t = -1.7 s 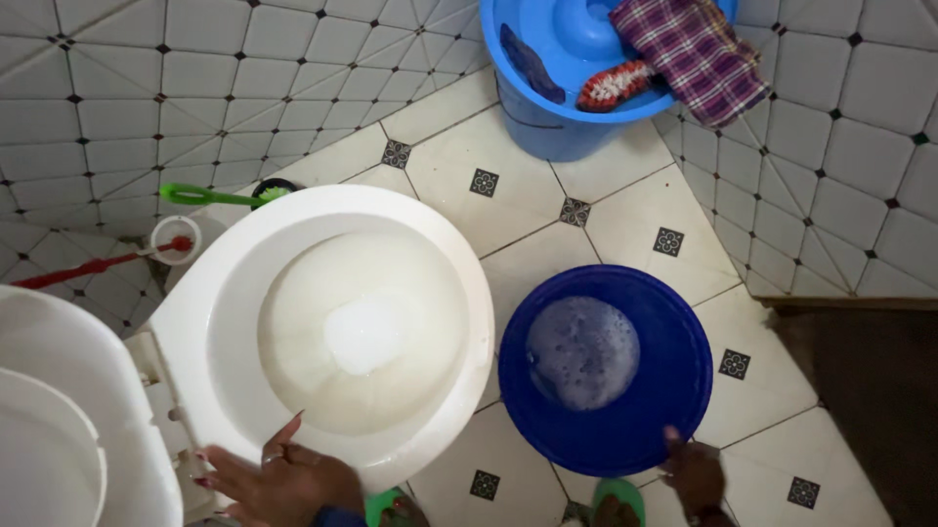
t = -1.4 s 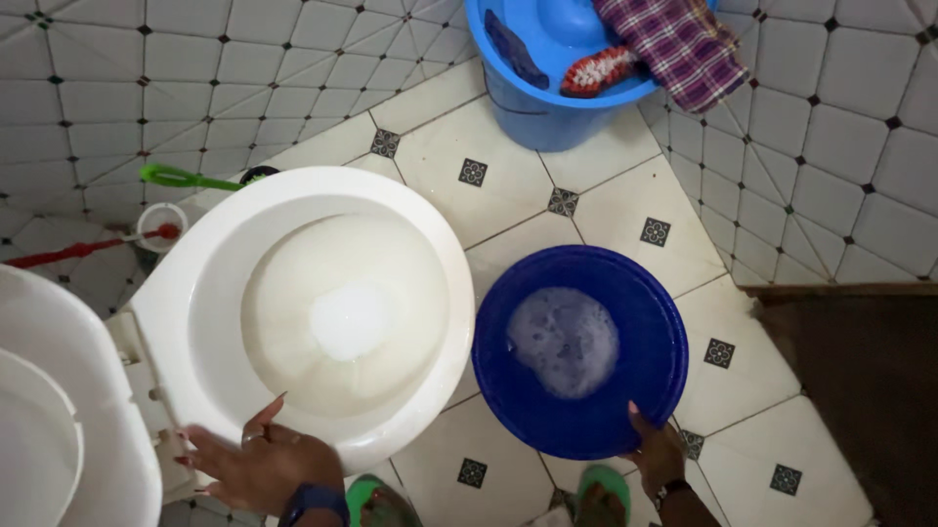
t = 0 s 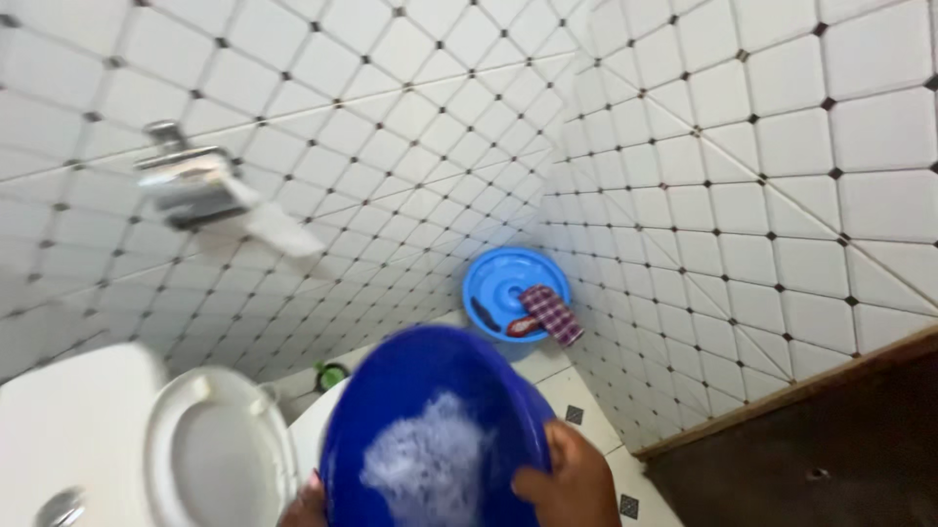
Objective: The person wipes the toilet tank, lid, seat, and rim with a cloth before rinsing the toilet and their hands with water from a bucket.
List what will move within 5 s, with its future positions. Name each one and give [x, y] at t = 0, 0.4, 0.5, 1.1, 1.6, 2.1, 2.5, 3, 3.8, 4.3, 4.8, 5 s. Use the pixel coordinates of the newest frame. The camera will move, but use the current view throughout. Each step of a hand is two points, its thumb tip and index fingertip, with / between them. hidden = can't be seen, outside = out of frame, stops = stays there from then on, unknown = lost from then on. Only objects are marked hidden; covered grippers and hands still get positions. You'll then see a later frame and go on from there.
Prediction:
dark blue plastic bucket: [437, 432] [264, 449] [216, 443] [169, 420] [145, 420] [140, 415] [95, 423] outside outside [61, 375] [137, 384] [112, 413]
white toilet lid and seat: [220, 454] [220, 454] [220, 454] [220, 454] [220, 454] [220, 454] [220, 454] [220, 454] [220, 454] [220, 454] [248, 477] [251, 477]
left hand: [299, 498]/[314, 484] [131, 493]/[158, 477] [89, 497]/[133, 474] [109, 474]/[146, 462] [111, 488]/[137, 459] [100, 476]/[119, 462] [52, 524]/[80, 499] outside [140, 484]/[128, 463] [167, 493]/[161, 444] [205, 522]/[203, 487] outside/[212, 496]
right hand: [514, 483]/[514, 452] [271, 427]/[294, 415] [161, 413]/[189, 404] outside outside outside outside outside outside [45, 269]/[44, 260] [136, 291]/[141, 283] [90, 342]/[82, 323]

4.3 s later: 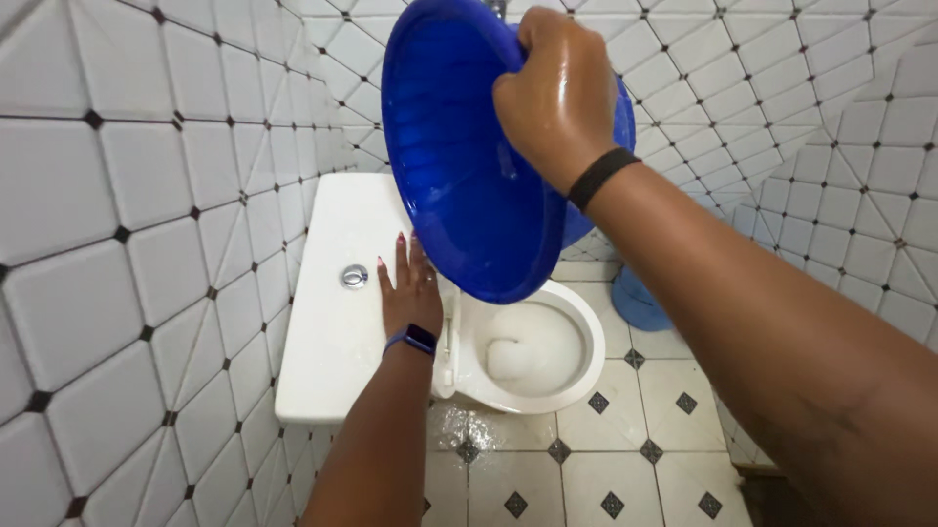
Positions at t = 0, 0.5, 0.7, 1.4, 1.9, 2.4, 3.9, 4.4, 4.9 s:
dark blue plastic bucket: [491, 154] [529, 181] [524, 193] [561, 186] [652, 241] [687, 257] [775, 278] [580, 437] [514, 457]
white toilet lid and seat: [444, 337] [436, 309] [435, 311] [472, 327] [517, 333] [508, 342] [538, 318] [446, 303] [446, 303]
left hand: [422, 285]/[425, 249] [433, 319]/[434, 295] [433, 335]/[429, 305] [489, 288]/[477, 269] [582, 353]/[576, 312] [591, 371]/[596, 341] [572, 356]/[587, 311] [435, 346]/[416, 306] [445, 392]/[424, 349]
right hand: [522, 68]/[528, 60] [563, 108]/[575, 102] [536, 133]/[541, 116] [640, 120]/[665, 116] [704, 218]/[711, 208] [708, 262]/[712, 246] [829, 339]/[854, 336] [653, 472]/[662, 461] [581, 472]/[579, 457]

